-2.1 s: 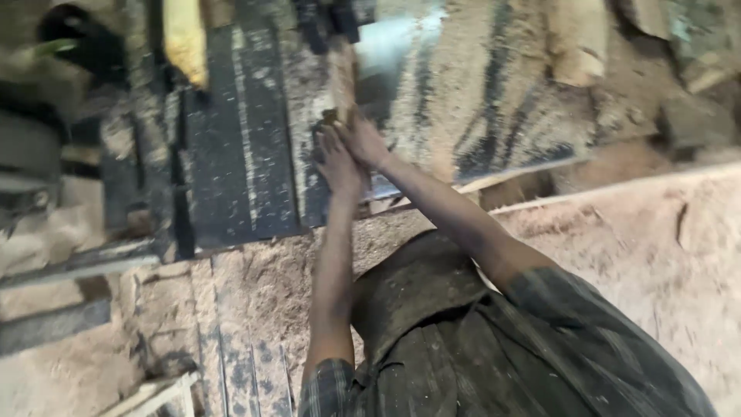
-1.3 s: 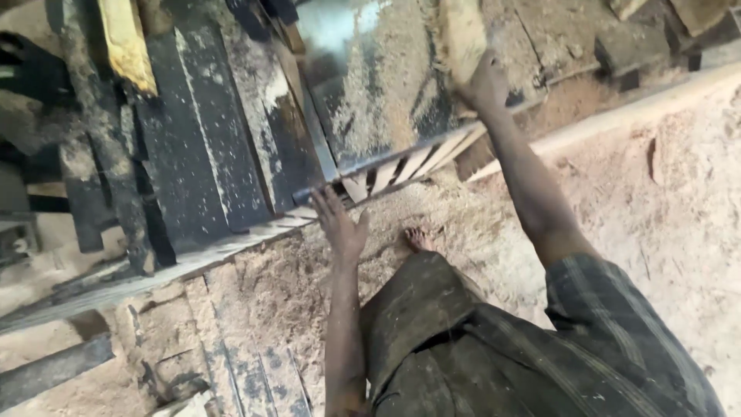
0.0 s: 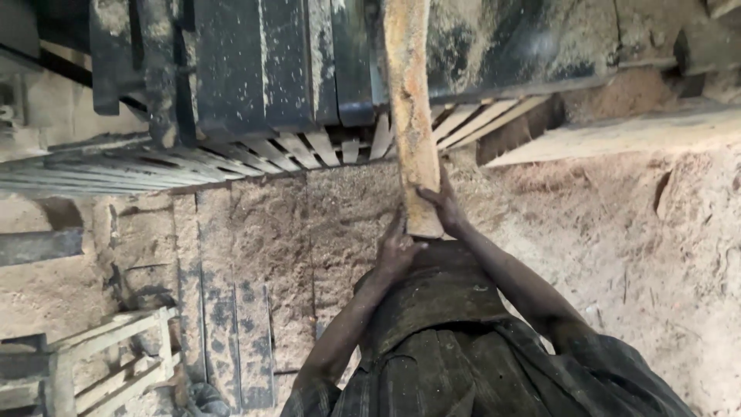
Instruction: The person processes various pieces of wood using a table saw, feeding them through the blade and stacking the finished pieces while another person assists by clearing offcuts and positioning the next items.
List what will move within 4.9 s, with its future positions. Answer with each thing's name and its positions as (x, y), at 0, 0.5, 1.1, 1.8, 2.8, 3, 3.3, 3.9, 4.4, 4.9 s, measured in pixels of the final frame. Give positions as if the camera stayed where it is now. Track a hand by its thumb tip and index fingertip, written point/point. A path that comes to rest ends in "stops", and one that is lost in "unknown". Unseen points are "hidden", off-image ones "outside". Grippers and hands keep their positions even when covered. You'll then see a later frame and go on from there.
pale sawn wood piece with orange grain and a dark patch: outside outside outside outside outside outside outside (580, 7) (475, 174) (424, 89)
long orange-brown wood piece with a flared end: (413, 110) (392, 70) (397, 15) outside outside stops
left hand: (426, 247)/(403, 207) (398, 219)/(382, 189) (397, 164)/(388, 137) (401, 25)/(393, 3) (414, 91)/(389, 58) (416, 94)/(392, 58) (424, 119)/(408, 82) (513, 109)/(502, 100) (467, 259)/(458, 233) (423, 198)/(404, 162)
right hand: (420, 193)/(434, 157) (398, 168)/(411, 133) (405, 108)/(417, 79) outside outside outside outside (508, 131)/(542, 108) (478, 281)/(498, 242) (433, 172)/(449, 142)

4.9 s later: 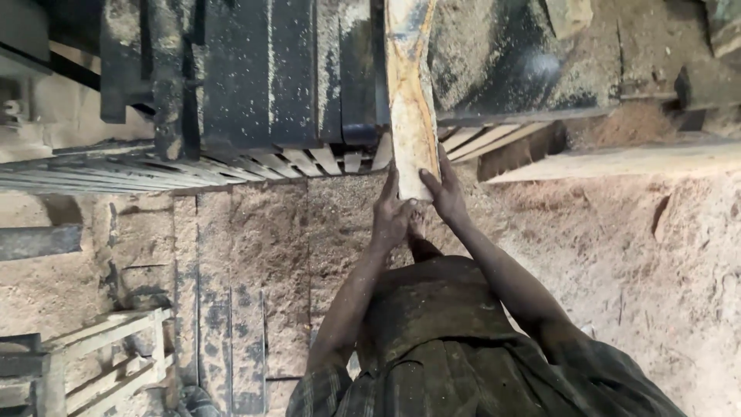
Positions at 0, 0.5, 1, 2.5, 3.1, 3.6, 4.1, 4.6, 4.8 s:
pale sawn wood piece with orange grain and a dark patch: (412, 93) (402, 63) (401, 38) outside outside stops
long orange-brown wood piece with a flared end: (567, 15) (567, 15) (567, 15) (567, 15) (567, 15) (567, 15) (479, 42) (388, 171) (378, 125)
left hand: (411, 199)/(393, 163) (402, 174)/(389, 143) (401, 155)/(389, 127) (401, 36)/(391, 9) (388, 79)/(373, 46) (417, 94)/(389, 68) (443, 174)/(419, 147) (406, 286)/(405, 264) (396, 249)/(386, 225)
right hand: (422, 174)/(439, 145) (414, 141)/(434, 116) (417, 116)/(433, 94) (424, 4)/outside outside (481, 36)/(500, 10) (465, 114)/(499, 72) (373, 228)/(401, 185) (361, 167)/(390, 127)

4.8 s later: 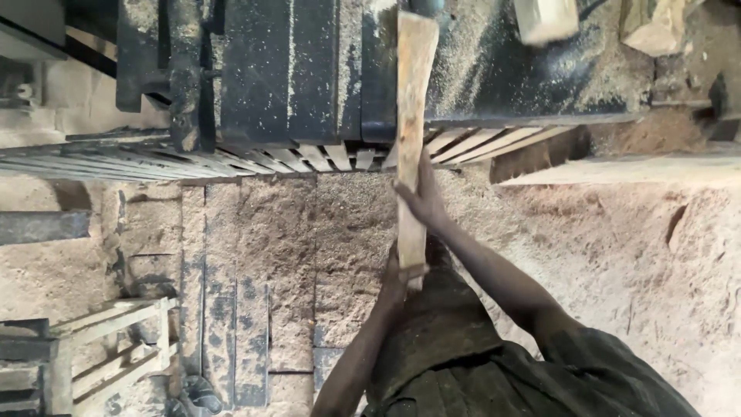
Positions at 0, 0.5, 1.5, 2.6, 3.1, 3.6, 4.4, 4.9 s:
pale sawn wood piece with orange grain and a dark patch: (546, 19) (546, 19) (546, 19) (487, 93) (418, 110) (413, 57) (414, 20) outside
long orange-brown wood piece with a flared end: (411, 141) (412, 76) (426, 41) hidden hidden hidden hidden hidden
left hand: (426, 268)/(414, 242) (432, 214)/(393, 178) (439, 158)/(401, 112) (476, 220)/(449, 173) (420, 223)/(405, 203) (415, 178)/(403, 167) (405, 115)/(404, 112) (408, 52)/(402, 43)
right hand: (393, 184)/(424, 144) (398, 124)/(430, 88) (426, 157)/(431, 135) (462, 172)/(508, 129) (397, 198)/(443, 145) (393, 145)/(441, 97) (420, 80)/(435, 67) (440, 21)/(445, 14)

